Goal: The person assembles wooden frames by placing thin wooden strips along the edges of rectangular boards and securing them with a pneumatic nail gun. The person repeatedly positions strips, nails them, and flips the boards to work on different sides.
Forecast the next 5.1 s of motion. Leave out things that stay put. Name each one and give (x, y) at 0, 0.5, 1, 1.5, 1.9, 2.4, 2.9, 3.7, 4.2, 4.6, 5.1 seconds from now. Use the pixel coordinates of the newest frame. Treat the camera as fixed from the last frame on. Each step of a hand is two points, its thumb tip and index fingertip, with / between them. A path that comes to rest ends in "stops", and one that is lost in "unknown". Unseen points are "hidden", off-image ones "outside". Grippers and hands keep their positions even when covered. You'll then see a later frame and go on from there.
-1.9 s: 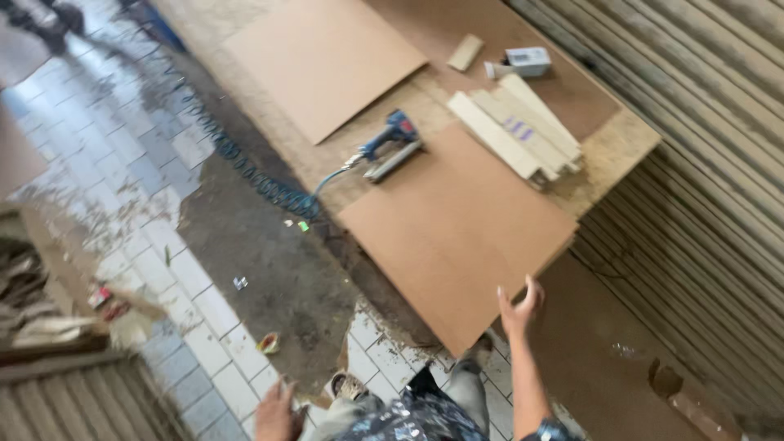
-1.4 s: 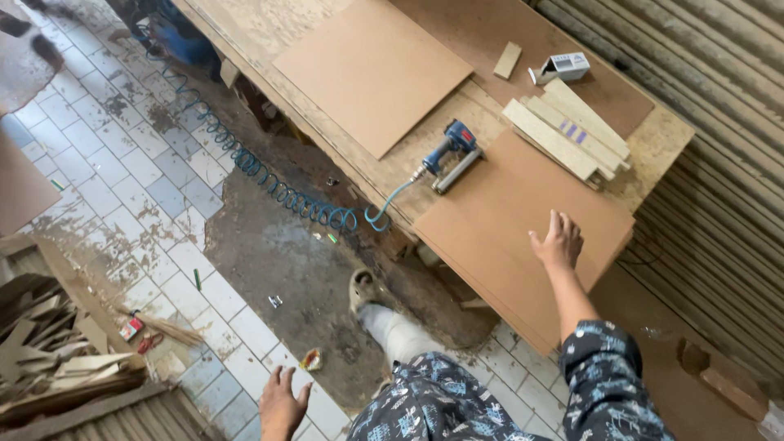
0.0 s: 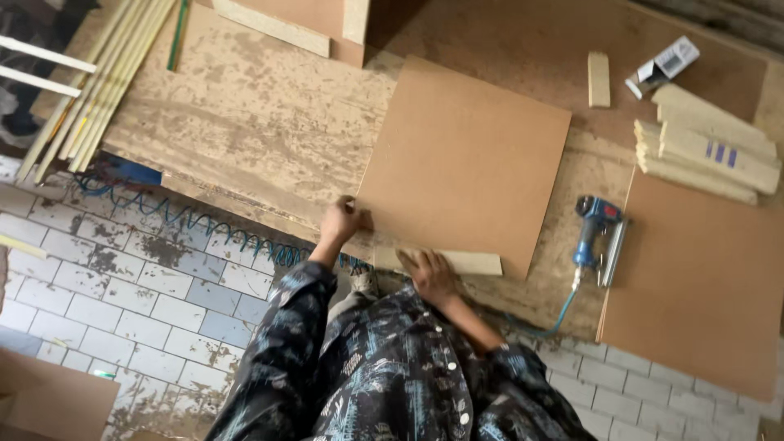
square brown fibreboard panel: (466, 165) (466, 158) (456, 156) (459, 160) (457, 165) (459, 162) (459, 163) (457, 161) (454, 154) stops
blue pneumatic nail gun: (598, 235) (598, 235) (598, 235) (598, 235) (598, 235) (598, 235) (598, 235) (598, 235) (587, 229) (536, 257) (459, 245)
plain pale wooden strip: (441, 261) (429, 275) (434, 250) (434, 250) (437, 246) hidden hidden hidden hidden hidden hidden
left hand: (359, 207)/(350, 197) (367, 183)/(369, 189) (351, 214)/(352, 205) (377, 250)/(360, 215) (379, 238)/(365, 219) (382, 235)/(366, 223) (380, 234)/(364, 220) (381, 236)/(365, 223) (418, 251)/(408, 214) (430, 246)/(427, 215) (434, 246)/(425, 212)
right hand: (410, 266)/(397, 249) (421, 281)/(418, 265) (484, 285)/(527, 254) (489, 279)/(519, 256) (498, 274)/(519, 258) (499, 265)/(520, 259) (500, 267)/(522, 258) (501, 265)/(523, 259) (562, 246)/(598, 224) (525, 266)/(534, 267) (461, 271)/(469, 270)

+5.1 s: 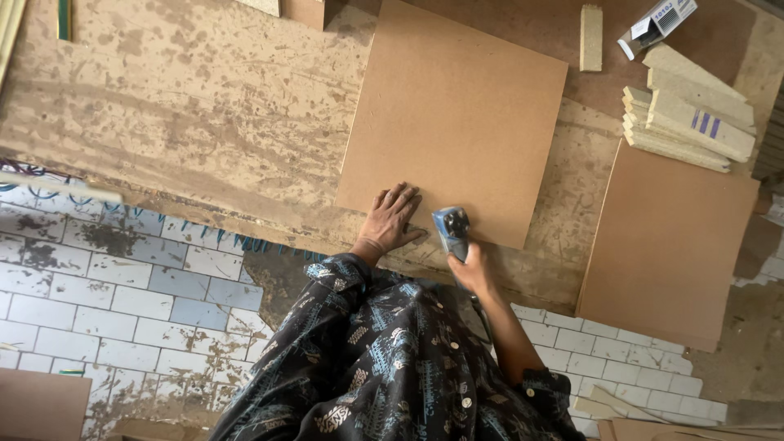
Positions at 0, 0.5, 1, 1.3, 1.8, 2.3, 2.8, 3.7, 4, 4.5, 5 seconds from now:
square brown fibreboard panel: (453, 125) (456, 124) (455, 139) (435, 139) (470, 177) (459, 156) (475, 149) (475, 149) (475, 149) (462, 143) (458, 142)
blue pneumatic nail gun: (453, 233) (490, 240) (580, 237) (587, 255) stops
wooden strip with purple stripes: (702, 124) (702, 124) (702, 124) (702, 124) (702, 124) (702, 124) (694, 160) (439, 272) (429, 250) (429, 234) (426, 232)
left hand: (425, 233)/(416, 193) (428, 232)/(421, 193) (417, 232)/(407, 200) (421, 242)/(408, 235) (376, 195)/(368, 191) (329, 181)/(317, 169) (347, 244)/(336, 246) (344, 235)/(329, 218) (371, 256)/(362, 239) (363, 225)/(355, 200) (360, 219)/(354, 203)
right hand: (450, 254)/(458, 252) (484, 254)/(497, 254) (537, 228)/(572, 213) (488, 215)/(490, 208) (530, 250)/(525, 246) (558, 243)/(565, 230) (650, 168)/(679, 130) (422, 278)/(439, 248) (476, 272)/(494, 256) (485, 254)/(508, 238) (486, 252)/(500, 241)

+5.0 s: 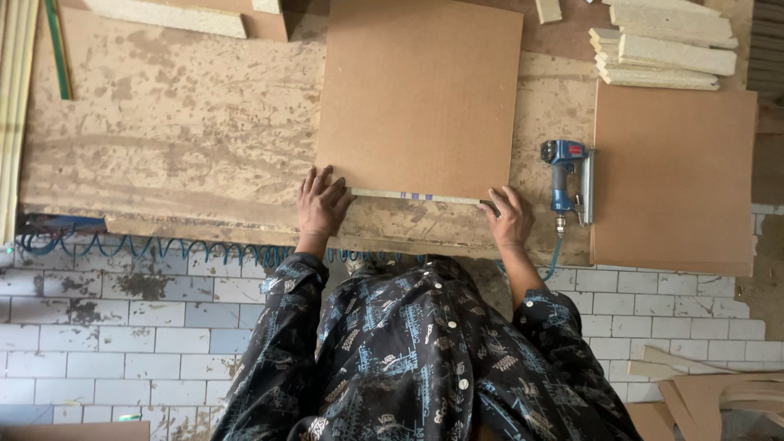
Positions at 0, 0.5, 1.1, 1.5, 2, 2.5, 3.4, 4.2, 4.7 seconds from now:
square brown fibreboard panel: (419, 98) (422, 96) (412, 94) (408, 97) (405, 97) (410, 103) (417, 113) (276, 203) outside
blue pneumatic nail gun: (567, 176) (567, 176) (563, 174) (555, 186) (422, 194) (457, 203) (558, 186) stops
left hand: (352, 196)/(343, 182) (353, 195)/(343, 188) (399, 205)/(397, 166) (399, 204)/(405, 165) (398, 202)/(402, 160) (402, 203)/(407, 163) (405, 211)/(388, 203) (297, 275)/(289, 262) outside
right hand: (482, 208)/(493, 194) (481, 206)/(493, 197) (535, 201)/(567, 180) (538, 201)/(556, 195) (431, 221)/(436, 205) (462, 225)/(466, 215) (490, 189)/(527, 162) (410, 223)/(396, 204) (441, 233)/(434, 220)

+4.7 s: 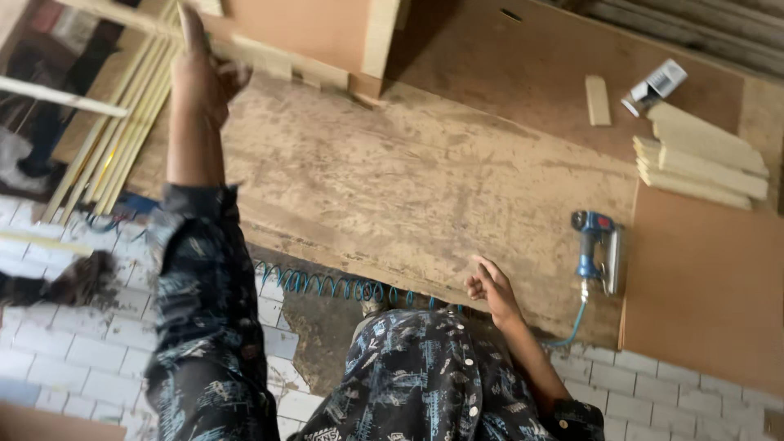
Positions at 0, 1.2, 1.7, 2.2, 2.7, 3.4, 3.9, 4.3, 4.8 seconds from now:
square brown fibreboard panel: (708, 288) (651, 281) (749, 326) (722, 218) (455, 190) (453, 176) (458, 180) (457, 177) (465, 180)
plain pale wooden strip: hidden (637, 189) (566, 186) (446, 250) (411, 260) (440, 260) hidden hidden hidden
left hand: (184, 15)/(222, 37) (607, 180)/(620, 148) (512, 188)/(523, 168) (390, 246)/(405, 228) (360, 264)/(341, 246) (386, 251)/(369, 224) (386, 248)/(373, 230) stops
right hand: (480, 267)/(474, 258) (632, 366)/(635, 373) (756, 411)/(753, 407) (748, 321)/(745, 311) (501, 285)/(500, 260) (498, 282)/(504, 257) (498, 278)/(509, 261) (502, 279)/(515, 261) (575, 268)/(602, 258)

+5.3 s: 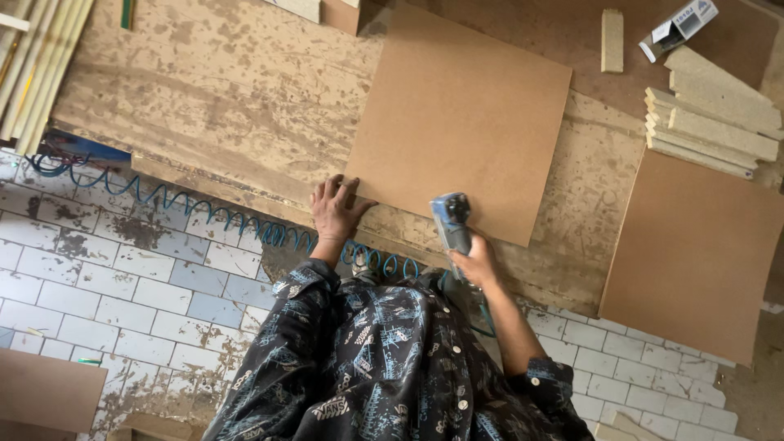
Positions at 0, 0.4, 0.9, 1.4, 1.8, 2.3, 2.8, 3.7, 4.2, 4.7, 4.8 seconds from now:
square brown fibreboard panel: (461, 125) (459, 122) (461, 123) (464, 126) (464, 130) (465, 132) (471, 132) (497, 109) (479, 116) (478, 124) (479, 128)
blue pneumatic nail gun: (452, 224) (460, 226) (504, 227) (602, 228) (596, 237) stops
wooden strip with purple stripes: (724, 134) (724, 134) (724, 134) (724, 134) (724, 134) (724, 134) (735, 179) (451, 221) stops
left hand: (373, 203)/(355, 180) (374, 203)/(357, 181) (375, 201)/(358, 179) (378, 151)/(361, 153) (461, 246)/(462, 240) (479, 217)/(475, 220) (483, 232)/(464, 257) (392, 210)/(388, 189) (378, 187)/(365, 163) (392, 225)/(376, 194) (394, 221)/(377, 194)
right hand: (450, 251)/(454, 240) (458, 252)/(464, 240) (498, 250)/(512, 235) (542, 238)/(578, 234) (531, 238)/(532, 219) (630, 202)/(646, 181) (681, 179)/(685, 154) (488, 245)/(501, 225) (523, 232)/(543, 210) (511, 252)/(533, 233) (513, 250)/(534, 235)

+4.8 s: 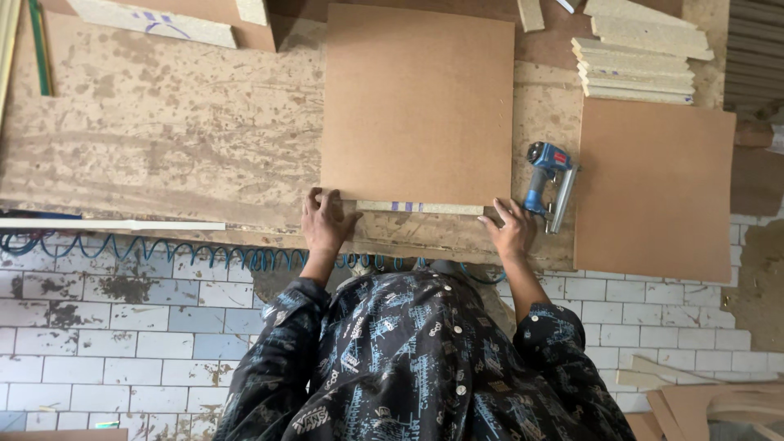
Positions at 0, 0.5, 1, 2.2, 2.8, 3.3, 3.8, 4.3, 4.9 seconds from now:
square brown fibreboard panel: (419, 107) (420, 108) (421, 108) (410, 101) (413, 100) (413, 105) (412, 91) (429, 111) (428, 113)
blue pneumatic nail gun: (549, 180) (549, 180) (549, 180) (427, 198) (462, 204) (542, 190) (553, 193) stops
left hand: (358, 216)/(334, 194) (359, 209)/(336, 195) (358, 208)/(336, 196) (398, 210)/(393, 194) (396, 211)/(394, 193) (345, 170)/(316, 155) (364, 144)/(369, 155) (444, 208)/(453, 221) (446, 209)/(454, 227)
right hand: (481, 220)/(497, 200) (483, 212)/(498, 202) (483, 212)/(500, 203) (424, 217)/(430, 211) (459, 219)/(466, 212) (526, 203)/(548, 193) (489, 193)/(477, 205) (578, 100)/(601, 86) (600, 100)/(599, 103)

